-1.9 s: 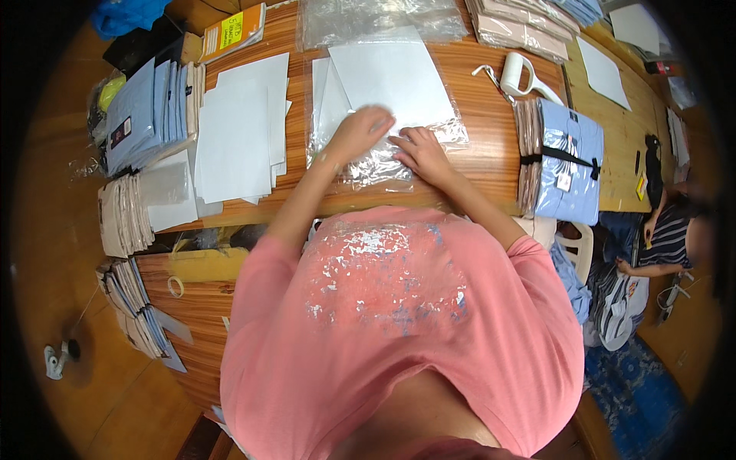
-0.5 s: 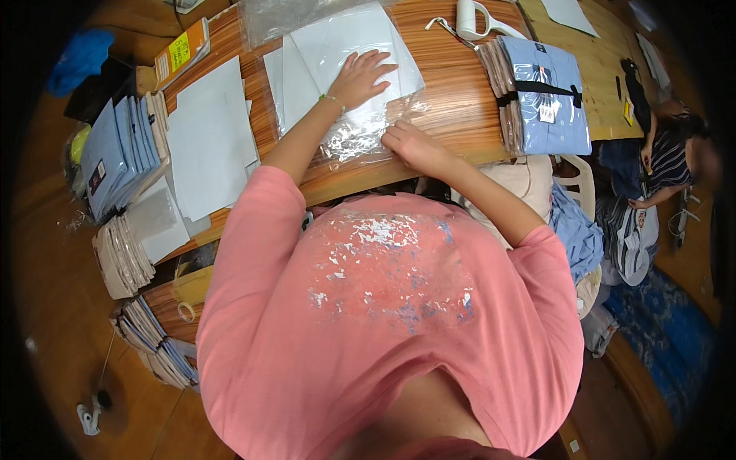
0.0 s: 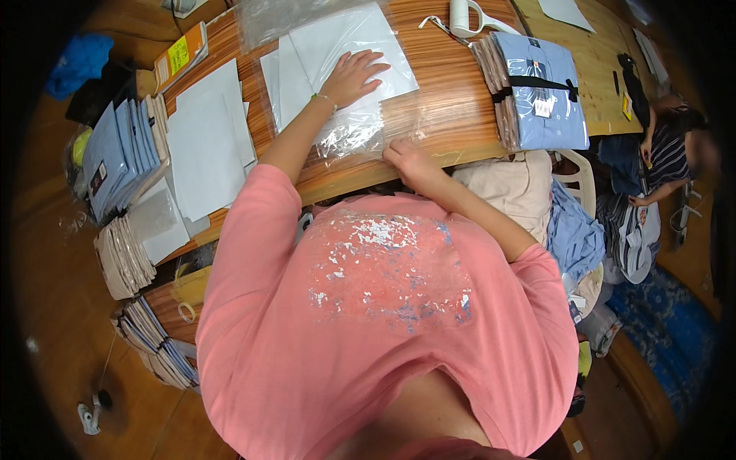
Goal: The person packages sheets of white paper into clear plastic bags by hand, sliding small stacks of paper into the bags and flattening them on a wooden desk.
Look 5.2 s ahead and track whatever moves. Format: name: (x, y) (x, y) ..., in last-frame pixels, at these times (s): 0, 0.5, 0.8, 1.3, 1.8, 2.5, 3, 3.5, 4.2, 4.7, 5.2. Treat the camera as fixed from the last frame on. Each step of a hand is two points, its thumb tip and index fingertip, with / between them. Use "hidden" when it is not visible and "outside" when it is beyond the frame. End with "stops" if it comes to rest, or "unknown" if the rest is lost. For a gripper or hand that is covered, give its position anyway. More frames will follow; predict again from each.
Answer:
white paper sheet: (352, 59) (355, 60) (354, 65) (356, 63) (357, 66) (353, 63) (350, 61) (352, 61) (364, 73) stops
clear plastic bag: (362, 79) (363, 75) (364, 82) (366, 79) (367, 83) (362, 81) (357, 76) (362, 78) (374, 92) stops
left hand: (379, 83)/(387, 66) (383, 108)/(390, 93) (365, 157)/(367, 137) (356, 152)/(350, 149) (354, 167)/(349, 166) (339, 121)/(341, 121) (317, 91)/(324, 90) (342, 154)/(342, 152) (360, 169)/(355, 170) (361, 174)/(344, 170) (356, 184)/(359, 174)
right hand: (395, 169)/(389, 163) (433, 135)/(421, 125) (427, 143)/(420, 135) (434, 143)/(424, 133) (437, 145)/(425, 136) (434, 117)/(428, 119) (426, 99)/(421, 105) (440, 139)/(429, 133) (443, 145)/(444, 143) (443, 145)/(453, 137) (437, 176)/(427, 151)

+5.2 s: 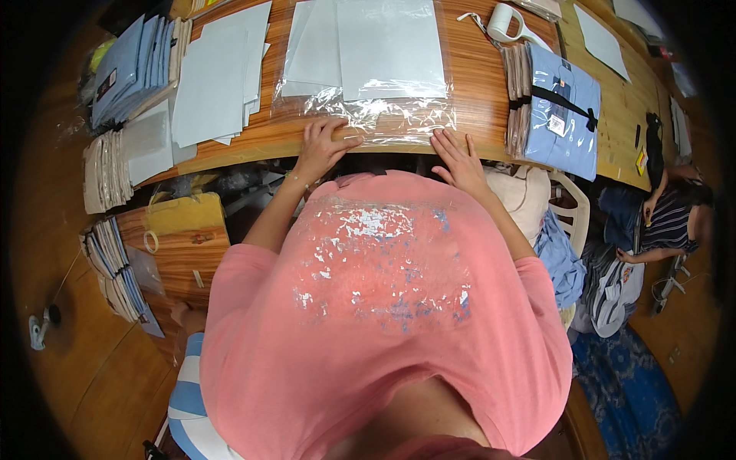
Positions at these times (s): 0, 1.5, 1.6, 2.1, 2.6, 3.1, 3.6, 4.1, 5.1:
white paper sheet: (389, 48) (366, 34) (360, 41) (223, 64) (211, 86) stops
clear plastic bag: (393, 67) (368, 40) (367, 43) outside outside stops
white paper sheet: hidden (324, 12) (324, 12) (324, 12) (324, 12) (354, 26) (361, 29) stops
clear plastic bag: hidden (330, 44) (330, 44) (330, 44) (330, 44) (359, 42) (363, 44) (355, 40) (363, 47)
left hand: (350, 148)/(356, 139) (352, 67)/(321, 54) (342, 75)/(312, 56) (210, 115)/(178, 113) (298, 74)/(298, 55) (380, 44)/(385, 27) (383, 48)/(389, 27) unknown
right hand: (434, 163)/(431, 136) (404, 64)/(403, 67) (409, 58)/(407, 63) outside outside (368, 92)/(363, 84) (368, 101)/(368, 98) (376, 111)/(371, 105) (376, 140)/(368, 130)

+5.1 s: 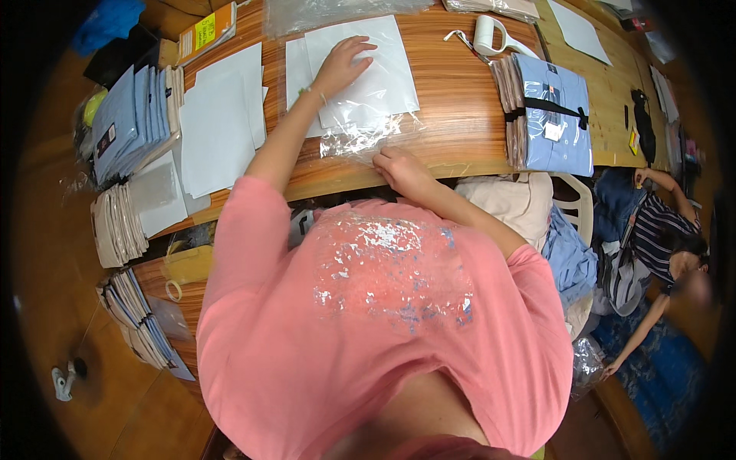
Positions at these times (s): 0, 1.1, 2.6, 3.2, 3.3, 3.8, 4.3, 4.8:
left hand: (370, 61)/(378, 53) (334, 176)/(350, 161) (330, 168)/(329, 164) (333, 163)/(331, 161) (332, 163)/(330, 160) (329, 166)/(328, 163) (333, 162)/(326, 162) (335, 164)/(324, 166)
right hand: (386, 173)/(378, 164) (442, 154)/(426, 146) (431, 165)/(422, 157) (428, 149)/(428, 149) (428, 155)/(428, 152) (426, 168)/(427, 161) (428, 152)/(429, 153) (427, 153)/(426, 144)

